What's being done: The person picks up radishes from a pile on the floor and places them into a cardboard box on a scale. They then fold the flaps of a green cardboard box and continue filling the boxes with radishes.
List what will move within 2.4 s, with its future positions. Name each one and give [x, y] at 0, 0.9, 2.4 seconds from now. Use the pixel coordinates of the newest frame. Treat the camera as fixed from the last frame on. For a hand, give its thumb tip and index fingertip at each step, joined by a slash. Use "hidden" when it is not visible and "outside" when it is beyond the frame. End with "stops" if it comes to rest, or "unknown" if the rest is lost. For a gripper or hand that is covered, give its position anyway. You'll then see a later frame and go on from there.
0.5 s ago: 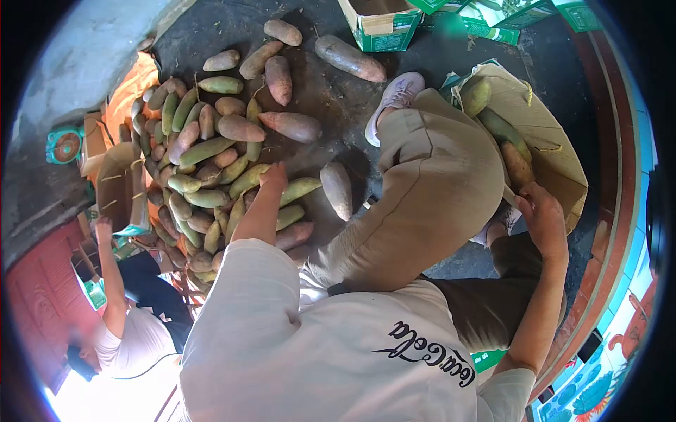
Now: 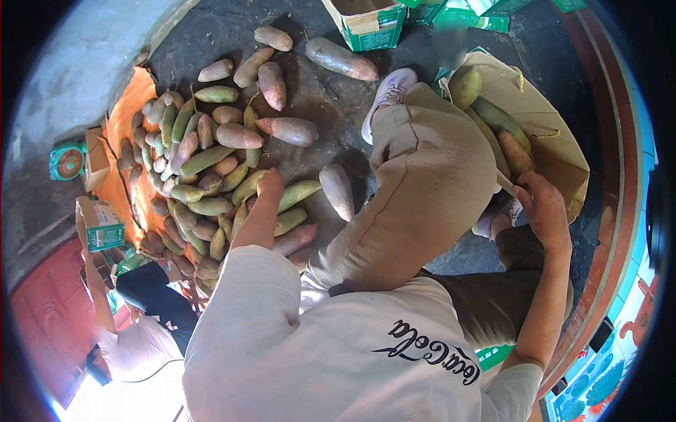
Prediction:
long green radish: [248, 187] [250, 189] [582, 231]
left hand: [276, 186]/[277, 181] [280, 171]/[278, 175] [589, 120]/[573, 142]
right hand: [519, 189]/[525, 184] [519, 191]/[526, 187] [570, 208]/[572, 205]

